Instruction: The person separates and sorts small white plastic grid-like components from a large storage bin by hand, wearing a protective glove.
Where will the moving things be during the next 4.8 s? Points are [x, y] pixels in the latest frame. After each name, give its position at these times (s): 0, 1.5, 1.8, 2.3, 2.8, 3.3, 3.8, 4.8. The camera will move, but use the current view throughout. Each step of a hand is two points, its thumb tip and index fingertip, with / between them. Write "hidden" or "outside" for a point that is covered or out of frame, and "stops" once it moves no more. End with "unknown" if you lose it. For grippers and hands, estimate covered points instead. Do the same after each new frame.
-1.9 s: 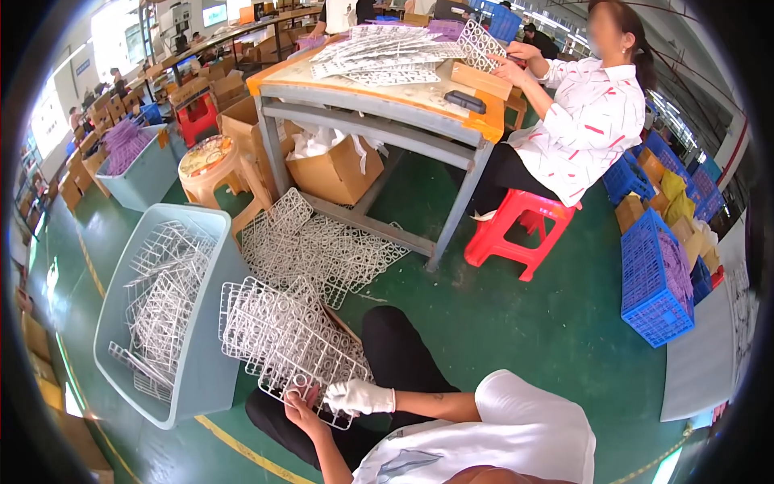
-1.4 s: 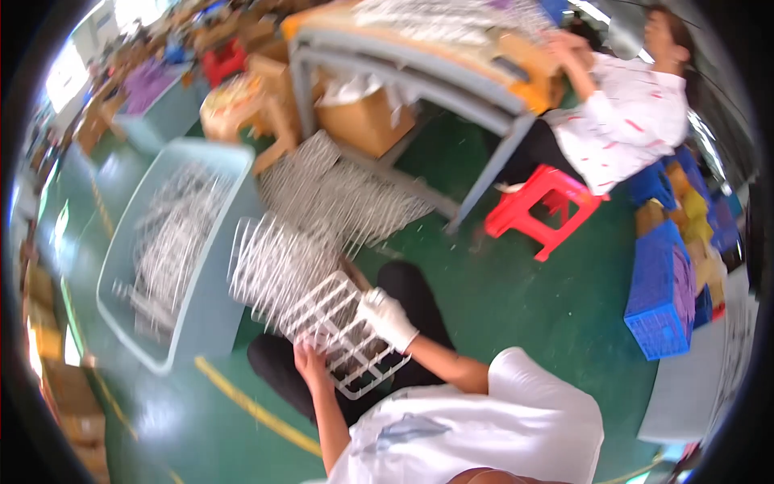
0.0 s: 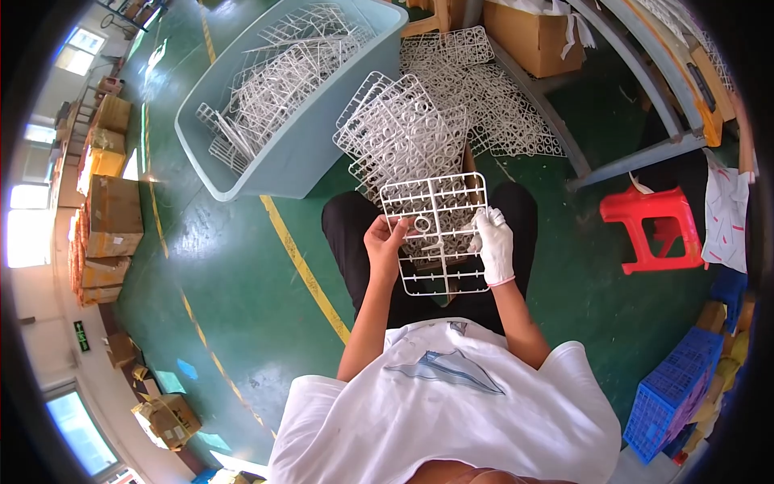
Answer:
white plastic grid frame, nearly bare: [438, 235] [435, 235] [434, 233] [439, 235] [443, 231] [442, 233] [373, 224] [225, 86]
small white plastic ring: [422, 224] [418, 229] [418, 228] [422, 229] [405, 225] [406, 219] [334, 238] hidden
left hand: [404, 219]/[401, 222] [418, 227]/[410, 223] [424, 233]/[408, 219] [414, 225]/[411, 218] [410, 227]/[407, 209] [406, 216]/[403, 207] [327, 236]/[340, 227] [220, 123]/[213, 112]
right hand: [479, 212]/[479, 222] [470, 220]/[467, 224] [471, 217]/[469, 223] [474, 217]/[470, 223] [479, 212]/[481, 223] [476, 216]/[474, 226] [468, 204]/[452, 209] [432, 261]/[443, 261]

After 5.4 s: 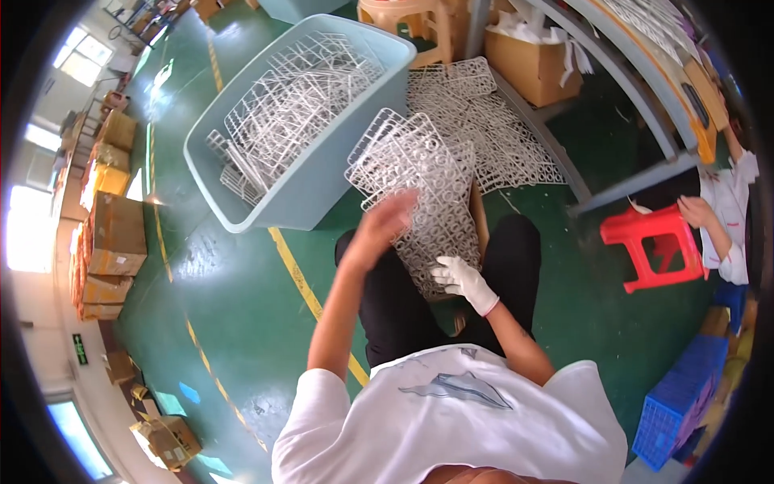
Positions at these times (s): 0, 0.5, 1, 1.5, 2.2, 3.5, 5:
white plastic grid frame with rows of rings: [406, 160] [406, 160] [414, 179] [427, 190] [453, 272] [413, 267] [445, 247]
left hand: [403, 216]/[405, 192] [436, 261]/[433, 247] [403, 193]/[400, 191] [403, 194]/[400, 188] [405, 248]/[413, 244] [403, 284]/[408, 258] [430, 275]/[433, 263]
right hand: [455, 262]/[442, 263] [494, 255]/[462, 261] [478, 264]/[458, 267] [481, 257]/[467, 257] [492, 268]/[479, 267] [468, 278]/[460, 280] [465, 267]/[464, 268]

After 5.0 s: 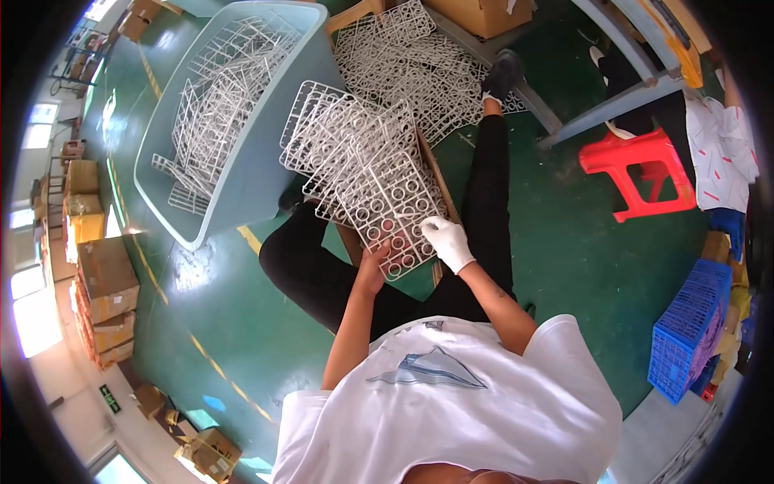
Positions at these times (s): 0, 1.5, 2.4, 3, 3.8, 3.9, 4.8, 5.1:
white plastic grid frame with rows of rings: [391, 213] [389, 226] [383, 218] [388, 215] [383, 216] [384, 216] [362, 205] [352, 202]
left hand: [387, 242]/[390, 228] [359, 215]/[369, 202] [339, 217]/[355, 202] [347, 216]/[361, 202] [330, 214]/[344, 198] [331, 215]/[346, 199] unknown
right hand: [423, 227]/[423, 227] [396, 254]/[401, 258] [431, 225]/[445, 243] [450, 221]/[450, 234] [438, 249]/[449, 268] [443, 247]/[453, 268] [430, 233]/[440, 244] [435, 225]/[431, 238]

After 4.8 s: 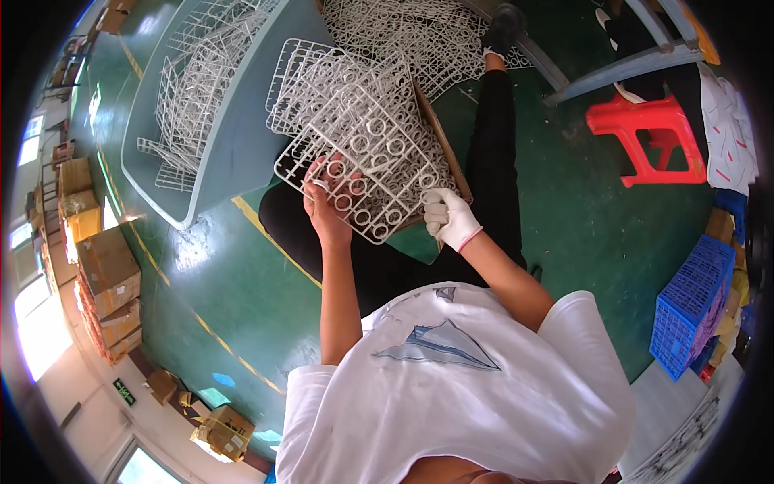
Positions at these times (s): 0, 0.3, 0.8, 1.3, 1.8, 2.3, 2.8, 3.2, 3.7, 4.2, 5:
white plastic grid frame with rows of rings: [357, 165] [345, 162] [352, 166] [365, 166] [371, 173] [376, 174] stops
stack of white plastic rings: hidden [439, 187] [436, 188] [409, 157] [424, 174] [415, 147] [406, 152] [415, 167] [377, 163] [386, 157] [367, 174]
right hand: [432, 192]/[442, 204] [437, 184]/[433, 198] [435, 186]/[455, 205] [412, 165]/[417, 162] [435, 167]/[433, 188] [413, 162]/[413, 149] [396, 165]/[397, 157] [405, 171]/[403, 176] [369, 182]/[370, 167] [369, 161]/[364, 165] [361, 186]/[359, 172]

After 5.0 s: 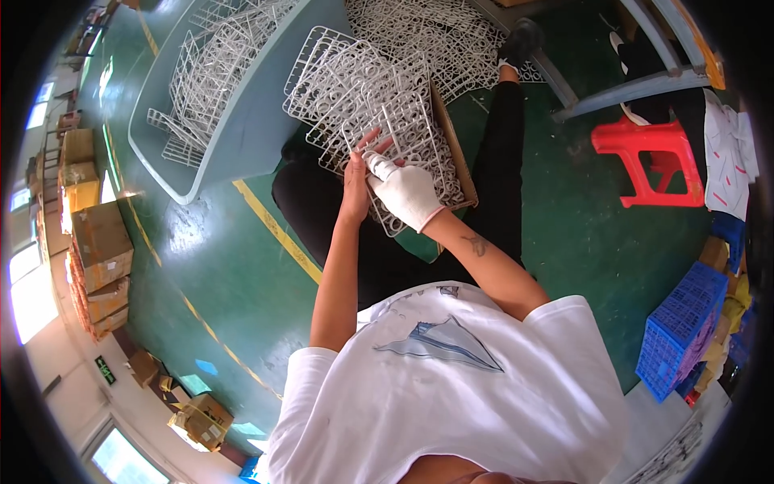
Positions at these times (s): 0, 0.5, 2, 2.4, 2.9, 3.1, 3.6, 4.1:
white plastic grid frame with rows of rings: [392, 168] [388, 164] [418, 181] [426, 194] [418, 191] [413, 184] [445, 211] [441, 213]
stack of white plastic rings: [380, 165] [385, 162] [394, 160] [396, 166] [390, 166] [373, 157] [411, 179] hidden
left hand: [353, 151]/[379, 133] [356, 148]/[371, 134] [400, 171]/[407, 158] [408, 179]/[415, 169] [403, 174]/[402, 161] [391, 160]/[395, 156] [396, 170]/[434, 178] [417, 196]/[418, 198]
right hand: [373, 176]/[372, 162] [396, 151]/[383, 169] [419, 152]/[393, 162] [424, 152]/[387, 160] [419, 156]/[383, 162] [430, 163]/[394, 166] [470, 179]/[474, 159] [466, 188]/[469, 160]

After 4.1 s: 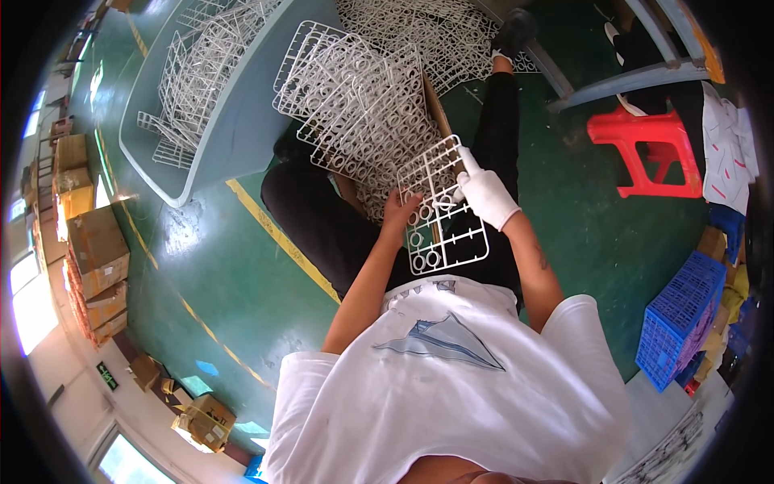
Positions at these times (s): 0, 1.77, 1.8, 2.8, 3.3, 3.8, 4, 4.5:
white plastic grid frame with rows of rings: [438, 207] [430, 181] [431, 181] [430, 196] [427, 193] [428, 195] [419, 192] [419, 167]
left hand: [413, 190]/[414, 192] [402, 186]/[403, 177] [401, 186]/[403, 177] [403, 179]/[410, 168] [402, 181]/[409, 169] [402, 180]/[408, 172] [400, 180]/[406, 172] [389, 172]/[394, 161]
right hand: [463, 181]/[465, 153] [449, 176]/[460, 150] [448, 176]/[461, 150] [445, 191]/[438, 185] [430, 191]/[431, 192] [434, 194]/[431, 197] [427, 192]/[423, 191] [432, 162]/[423, 158]

